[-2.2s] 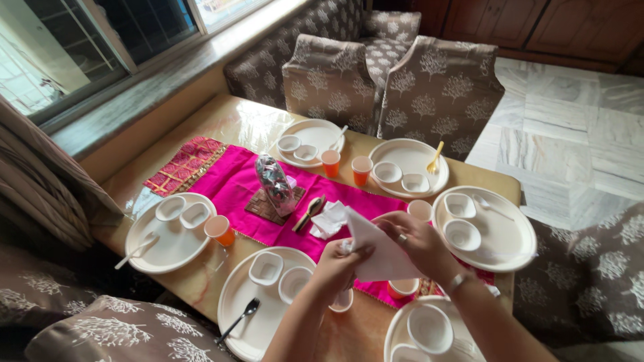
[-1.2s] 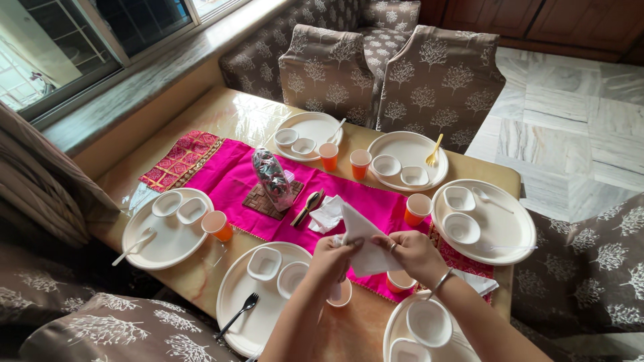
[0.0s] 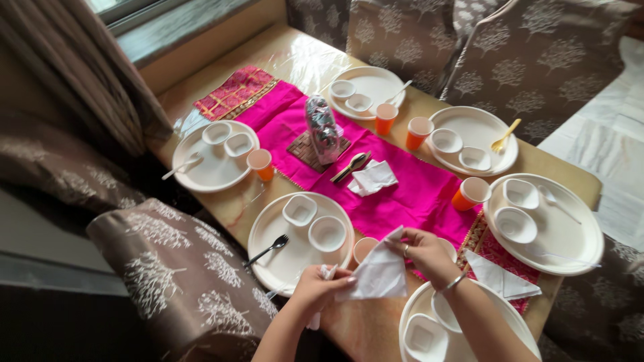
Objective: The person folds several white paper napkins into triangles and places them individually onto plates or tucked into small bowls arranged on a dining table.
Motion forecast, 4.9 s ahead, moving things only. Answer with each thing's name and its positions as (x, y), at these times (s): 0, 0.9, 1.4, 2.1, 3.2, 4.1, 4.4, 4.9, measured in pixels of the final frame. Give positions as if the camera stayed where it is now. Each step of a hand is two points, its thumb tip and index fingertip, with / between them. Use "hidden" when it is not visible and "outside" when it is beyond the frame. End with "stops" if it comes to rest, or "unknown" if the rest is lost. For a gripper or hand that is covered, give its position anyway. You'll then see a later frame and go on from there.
white paper napkin: (380, 274) (288, 174) (271, 187) (263, 195) (259, 201) stops
white paper napkin: (369, 181) (369, 181) (369, 181) (369, 181) (369, 181) (366, 178) (364, 160) (356, 152)
crumpled white tissue: (327, 273) (266, 179) (245, 183) (241, 193) (314, 176) (338, 166) (345, 163) (326, 163)
left hand: (350, 281)/(351, 279) (289, 174)/(282, 173) (264, 192)/(252, 190) (256, 200)/(247, 200) (328, 171)/(328, 180) (354, 190)/(355, 193) (348, 161)/(347, 157) (334, 156)/(334, 155)
right hand: (391, 243)/(386, 240) (312, 186)/(320, 180) (287, 176)/(287, 169) (289, 183)/(285, 184) (362, 185)/(366, 182) (404, 159)/(406, 159) (397, 156)/(400, 154) (401, 150)/(379, 153)

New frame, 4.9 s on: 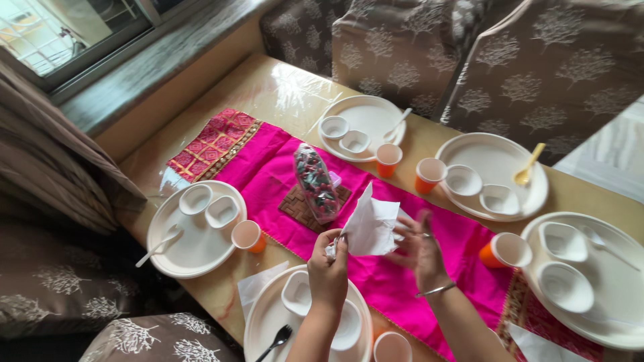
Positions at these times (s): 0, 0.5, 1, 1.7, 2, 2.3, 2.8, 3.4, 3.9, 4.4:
white paper napkin: (368, 224) (411, 268) (446, 326) (477, 333) (468, 331) (465, 323) (469, 329) (491, 361) outside outside
white paper napkin: (403, 219) (398, 228) (394, 235) stops
crumpled white tissue: (332, 249) (359, 283) (373, 301) (397, 331) outside outside outside (443, 350) (477, 361) (593, 354)
left hand: (342, 241)/(342, 236) (377, 273)/(381, 269) (420, 316)/(418, 344) (429, 345)/(439, 335) (415, 330)/(428, 305) outside (471, 350)/(458, 359) outside outside outside
right hand: (428, 220)/(397, 222) (436, 268)/(423, 261) outside/(485, 333) (540, 354)/(529, 330) (552, 358)/(530, 340) (543, 357)/(532, 356) outside (483, 318)/(483, 306) (530, 357)/outside outside

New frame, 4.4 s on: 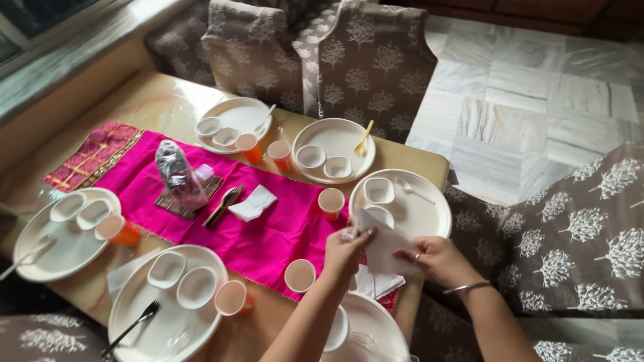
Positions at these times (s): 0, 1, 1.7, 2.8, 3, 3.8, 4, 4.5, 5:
white paper napkin: (386, 248) (406, 154) (412, 167) (400, 162) stops
white paper napkin: (253, 203) (253, 203) (253, 203) (246, 199) (256, 201) (237, 199) (238, 200) (253, 214) (235, 204)
crumpled white tissue: (348, 235) (382, 140) (395, 144) (158, 241) (163, 240) (205, 215) (207, 213) (193, 210) (212, 211)
left hand: (374, 230)/(372, 237) (390, 143)/(383, 143) (396, 146)/(395, 146) (164, 227)/(167, 240) (169, 227)/(178, 235) (218, 212)/(215, 194) (218, 213)/(219, 197) (198, 198)/(191, 194) (224, 205)/(231, 197)
right hand: (400, 252)/(395, 253) (428, 160)/(429, 157) (423, 172)/(428, 161) (246, 218)/(248, 204) (256, 214)/(259, 210) (244, 194)/(246, 196) (244, 196)/(246, 197) (259, 194)/(261, 200) (243, 194)/(242, 191)

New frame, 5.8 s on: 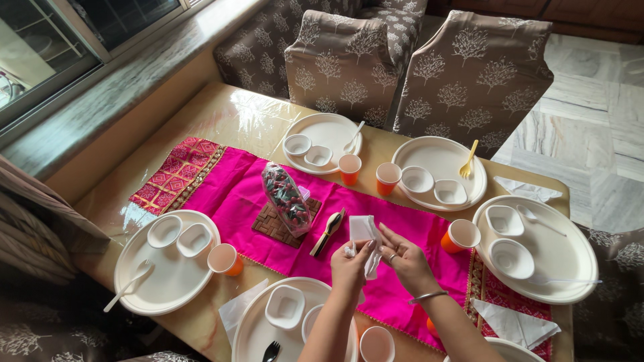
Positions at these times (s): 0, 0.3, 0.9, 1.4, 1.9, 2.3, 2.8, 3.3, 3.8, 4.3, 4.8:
white paper napkin: (363, 233) (362, 237) (354, 241) (397, 237) (418, 280) (416, 309) (404, 298) (432, 326) (439, 332) (435, 317) (436, 316)
white paper napkin: (372, 261) (375, 267) (399, 260) (393, 261) stops
crumpled white tissue: (349, 251) (352, 253) (320, 249) (338, 249) (344, 286) (344, 290) (373, 322) (389, 316) (397, 322) (395, 320) (390, 306)
left hand: (371, 244)/(372, 243) (374, 246)/(373, 248) (334, 238)/(336, 239) (358, 240)/(354, 237) (376, 278)/(372, 290) (375, 294)/(378, 288) (401, 309)/(401, 322) (415, 328)/(416, 317) (427, 340)/(425, 332) (430, 329)/(428, 320) (425, 306)/(419, 297)
right hand: (381, 249)/(381, 225) (380, 257)/(378, 225) (401, 241)/(403, 225) (423, 255)/(419, 232) (468, 273)/(461, 255) (455, 290)/(441, 276) (451, 293)/(449, 292) (446, 294)/(424, 275) (420, 281)/(411, 261) (439, 297)/(442, 308) (454, 303)/(454, 313)

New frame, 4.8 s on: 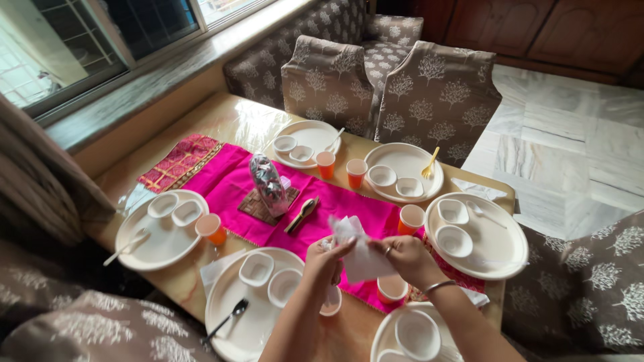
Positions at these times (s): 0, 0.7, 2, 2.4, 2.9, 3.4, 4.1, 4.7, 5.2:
white paper napkin: (362, 251) (345, 208) outside outside outside outside (638, 47) (529, 41) (442, 78)
crumpled white tissue: (328, 243) (304, 199) hidden hidden outside outside (619, 50) (543, 61) (475, 102)
left hand: (353, 242)/(352, 239) (313, 191)/(323, 199) outside outside outside outside (633, 41)/(625, 50) (526, 40)/(520, 43) (450, 79)/(444, 89)
right hand: (374, 239)/(379, 253) (374, 201)/(370, 198) outside outside outside outside outside/(632, 47) (526, 32)/(521, 34) (441, 66)/(437, 68)

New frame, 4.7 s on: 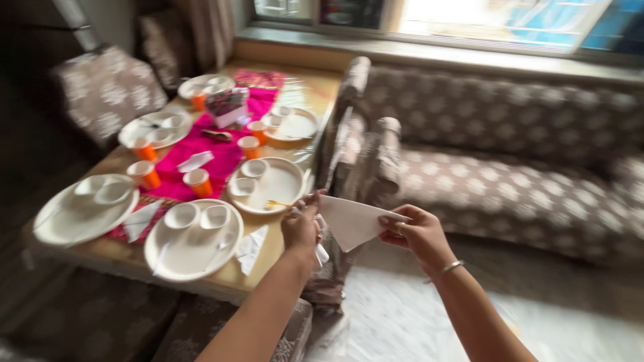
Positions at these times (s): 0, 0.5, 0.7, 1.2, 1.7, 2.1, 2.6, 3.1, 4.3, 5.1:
white paper napkin: (354, 221) (280, 150) (275, 144) (300, 147) (295, 159) (294, 156) (296, 146) stops
white paper napkin: (195, 161) (195, 161) (195, 161) (195, 161) (195, 161) (195, 161) (195, 161) (211, 148) (296, 90) (404, 83)
crumpled white tissue: (319, 246) (268, 196) (258, 157) (273, 157) (285, 172) (279, 171) (237, 156) (203, 152) (250, 104) (393, 109)
left hand: (318, 195)/(323, 195) (274, 153)/(275, 160) (272, 150)/(271, 157) (284, 153)/(284, 155) (293, 166)/(295, 168) (274, 158)/(274, 156) (218, 144)/(222, 143) (184, 142)/(188, 141) (259, 81)/(265, 80) (403, 79)/(400, 84)
right hand: (385, 220)/(386, 219) (303, 148)/(305, 148) (289, 143)/(291, 140) (311, 148)/(312, 145) (301, 158)/(311, 153) (303, 152)/(309, 153) (264, 127)/(263, 120) (217, 138)/(217, 135) (331, 97)/(315, 88) (424, 93)/(416, 86)

